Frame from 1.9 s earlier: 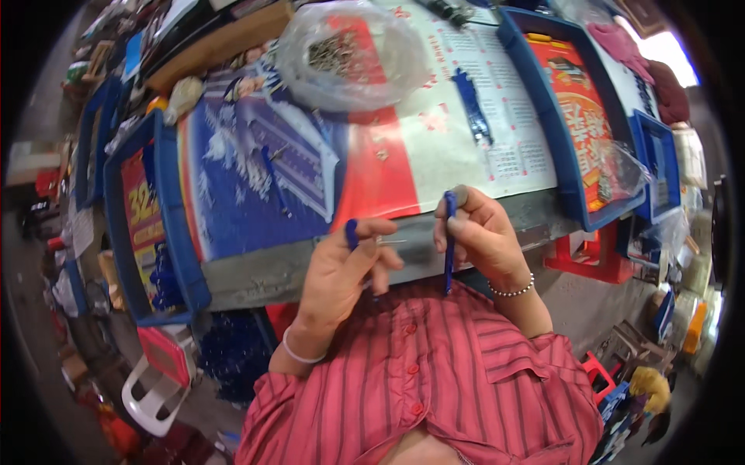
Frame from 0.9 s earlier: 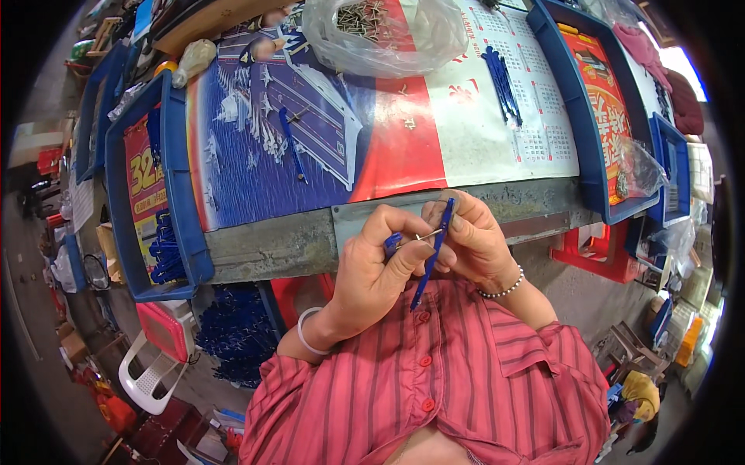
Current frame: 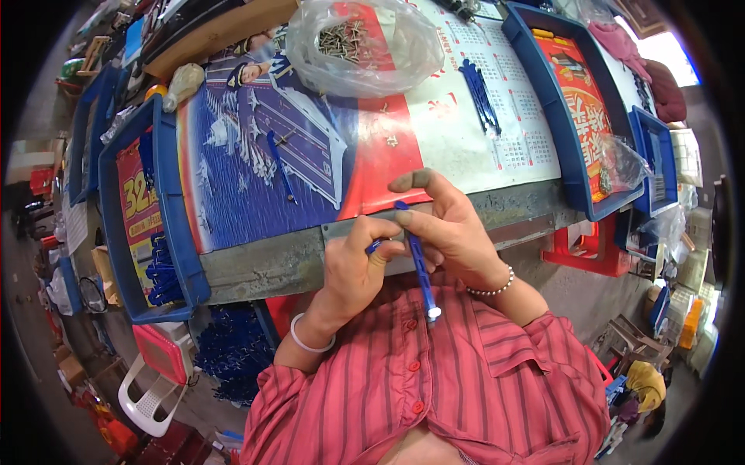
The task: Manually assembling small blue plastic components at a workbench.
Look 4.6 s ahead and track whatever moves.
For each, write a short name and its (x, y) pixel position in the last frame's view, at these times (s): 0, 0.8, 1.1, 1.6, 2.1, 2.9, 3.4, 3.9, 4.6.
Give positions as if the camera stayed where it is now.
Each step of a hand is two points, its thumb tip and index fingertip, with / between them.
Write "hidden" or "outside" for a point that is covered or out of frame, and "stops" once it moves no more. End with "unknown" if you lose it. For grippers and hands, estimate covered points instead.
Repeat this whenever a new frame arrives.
blue compass leg with threaded rod: (374, 246) (385, 279) (360, 255) (388, 257) (361, 248) (359, 267) (329, 234) (334, 222) (395, 213)
blue plastic compass leg: (419, 263) (412, 222) (403, 230) (413, 187) (414, 243) (408, 273) (360, 265) (367, 254) (405, 216)
left hand: (402, 240)/(388, 232) (415, 268)/(403, 255) (388, 245)/(377, 238) (416, 254)/(407, 241) (392, 251)/(385, 237) (402, 275)/(393, 261) (329, 240)/(333, 240) (320, 228)/(340, 227) (409, 256)/(389, 236)
right hand: (406, 213)/(400, 215) (426, 207)/(401, 219) (436, 227)/(404, 229) (451, 215)/(413, 240) (426, 225)/(408, 226) (407, 253)/(413, 235) (370, 298)/(387, 283) (370, 295)/(390, 273) (416, 200)/(411, 200)

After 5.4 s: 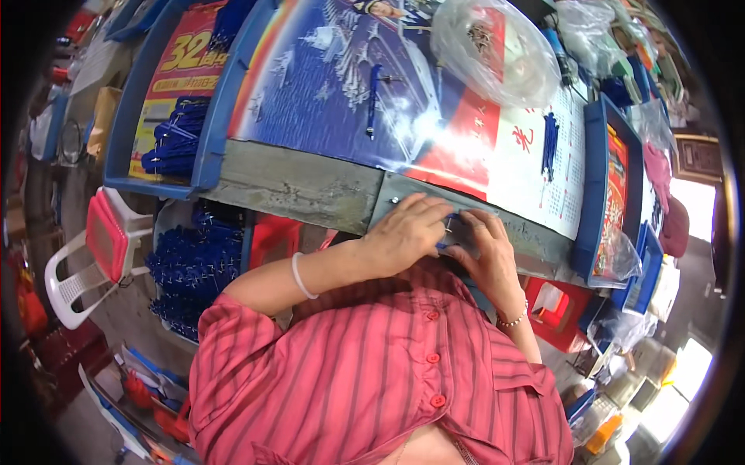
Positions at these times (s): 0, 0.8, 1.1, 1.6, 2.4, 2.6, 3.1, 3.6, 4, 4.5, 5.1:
blue compass leg with threaded rod: (448, 221) hidden hidden hidden hidden hidden (434, 232) (449, 237) (404, 222) (422, 226) hidden
blue plastic compass leg: (442, 245) hidden hidden hidden hidden hidden (433, 245) (447, 249) (402, 231) (419, 235) hidden
left hand: (434, 250)/(438, 231) (465, 250)/(467, 238) (491, 254)/(493, 243) (445, 237)/(449, 223) (444, 251)/(445, 241) (412, 243)/(414, 232) (421, 249)/(421, 240) (431, 249)/(430, 242) (403, 240)/(402, 228) (412, 238)/(411, 233) (455, 248)/(454, 242)
right hand: (458, 248)/(468, 214) (467, 261)/(479, 225) (494, 261)/(503, 232) (449, 245)/(453, 214) (447, 257)/(457, 227) (432, 252)/(437, 218) (437, 256)/(444, 227) (446, 259)/(455, 231) (414, 250)/(425, 224) (427, 246)/(439, 228) (467, 255)/(476, 239)

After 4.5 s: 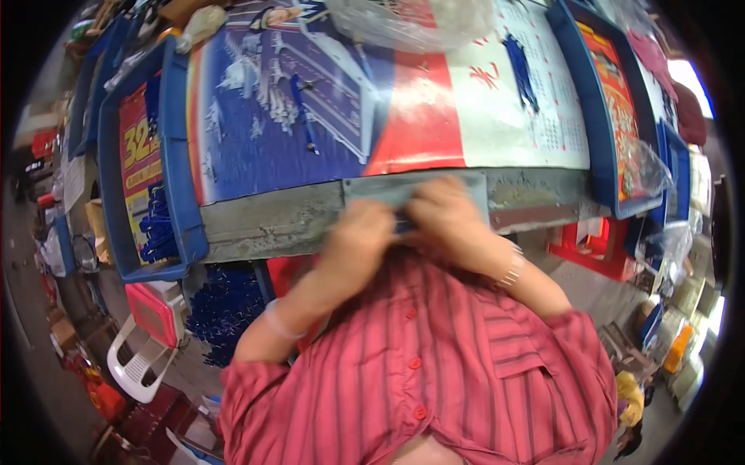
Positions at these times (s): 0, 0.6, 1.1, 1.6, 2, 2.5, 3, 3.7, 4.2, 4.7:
blue compass leg with threaded rod: (402, 217) hidden hidden hidden hidden (454, 206) (452, 200) (449, 206) (449, 225) (456, 206)
blue plastic compass leg: (402, 228) hidden hidden hidden hidden (461, 209) (461, 200) (460, 208) (456, 232) (469, 208)
left hand: (395, 233)/(392, 229) (445, 228)/(442, 223) (444, 231)/(439, 223) (417, 220)/(418, 212) (418, 210)/(420, 175) (454, 231)/(457, 223) (454, 231)/(460, 218) (454, 243)/(455, 238) stops
right hand: (416, 235)/(420, 213) (463, 229)/(466, 211) (459, 228)/(468, 210) (441, 220)/(445, 215) (444, 204)/(446, 191) (483, 159)/(462, 158) (455, 204)/(447, 173) (448, 217)/(446, 184) (455, 209)/(448, 197) (465, 194)/(456, 190)

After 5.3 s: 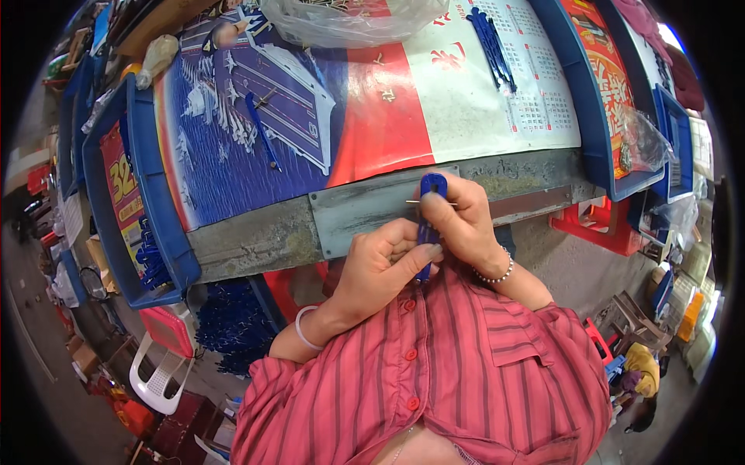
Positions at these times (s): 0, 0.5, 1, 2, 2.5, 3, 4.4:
blue compass leg with threaded rod: (424, 230) (414, 219) (419, 211) (436, 163) (458, 162) (457, 167) (444, 177)
blue plastic compass leg: (433, 234) (426, 215) (432, 209) (449, 164) (470, 166) (470, 171) (458, 179)
left hand: (429, 250)/(434, 244) (424, 244)/(426, 239) (424, 224)/(418, 207) (435, 171)/(433, 154) (454, 170)/(454, 153) (457, 175)/(455, 159) (446, 185)/(447, 166)
right hand: (427, 207)/(421, 202) (425, 215)/(418, 200) (432, 216)/(416, 193) (450, 172)/(443, 168) (471, 174)/(461, 168) (470, 183)/(460, 171) (456, 187)/(439, 173)

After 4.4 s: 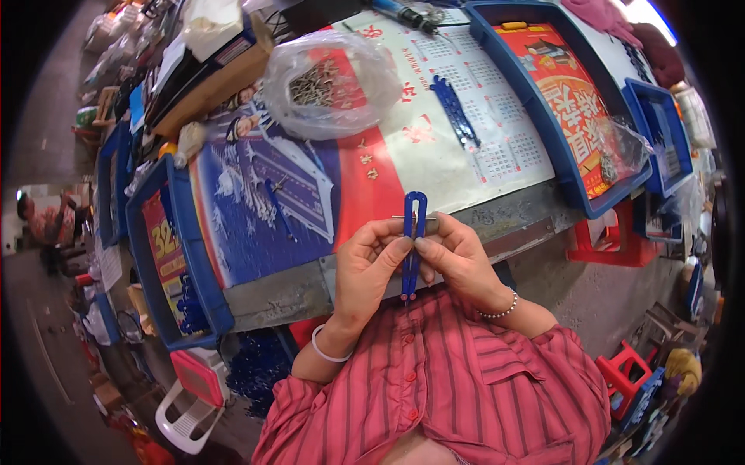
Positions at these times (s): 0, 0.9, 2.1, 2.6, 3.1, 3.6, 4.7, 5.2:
blue compass leg with threaded rod: (409, 235) (325, 279) (192, 260) (201, 260) hidden hidden hidden hidden
blue plastic compass leg: (420, 235) (333, 277) (189, 256) (199, 256) hidden hidden hidden hidden
blue compass leg with threaded rod: (279, 209) (279, 209) (279, 209) (279, 209) (279, 209) (279, 209) (263, 208) (331, 263)
blue plastic compass leg: hidden hidden hidden hidden hidden hidden (464, 95) (452, 221)
left hand: (407, 241)/(410, 226) (320, 286)/(325, 274) (172, 267)/(175, 266) (188, 271)/(186, 270) (168, 218)/(170, 217) (217, 200)/(219, 202) (267, 203)/(268, 193) (332, 238)/(349, 231)
right hand: (419, 242)/(408, 232) (335, 284)/(332, 276) (349, 307)/(348, 303) (344, 313)/(345, 305) (345, 309)/(347, 299) (335, 314)/(343, 302) (473, 104)/(478, 101) (457, 194)/(445, 187)

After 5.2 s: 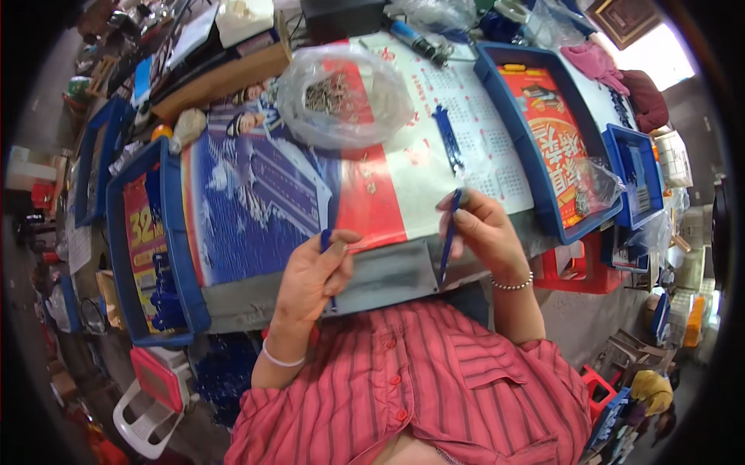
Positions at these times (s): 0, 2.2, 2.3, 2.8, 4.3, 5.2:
blue compass leg with threaded rod: (328, 267) (341, 270) (337, 273) (378, 296) (323, 259) (369, 285)
blue plastic compass leg: (449, 237) (404, 289) (385, 301) (377, 249) (360, 275) (369, 291)
left hand: (336, 241)/(352, 237) (366, 271)/(365, 264) (360, 273)/(362, 266) (388, 285)/(382, 278) (329, 267)/(337, 258) (379, 301)/(377, 224)
right hand: (457, 213)/(445, 206) (388, 251)/(376, 244) (386, 269)/(370, 246) (387, 255)/(386, 278) (364, 296)/(358, 287) (373, 296)/(367, 272)

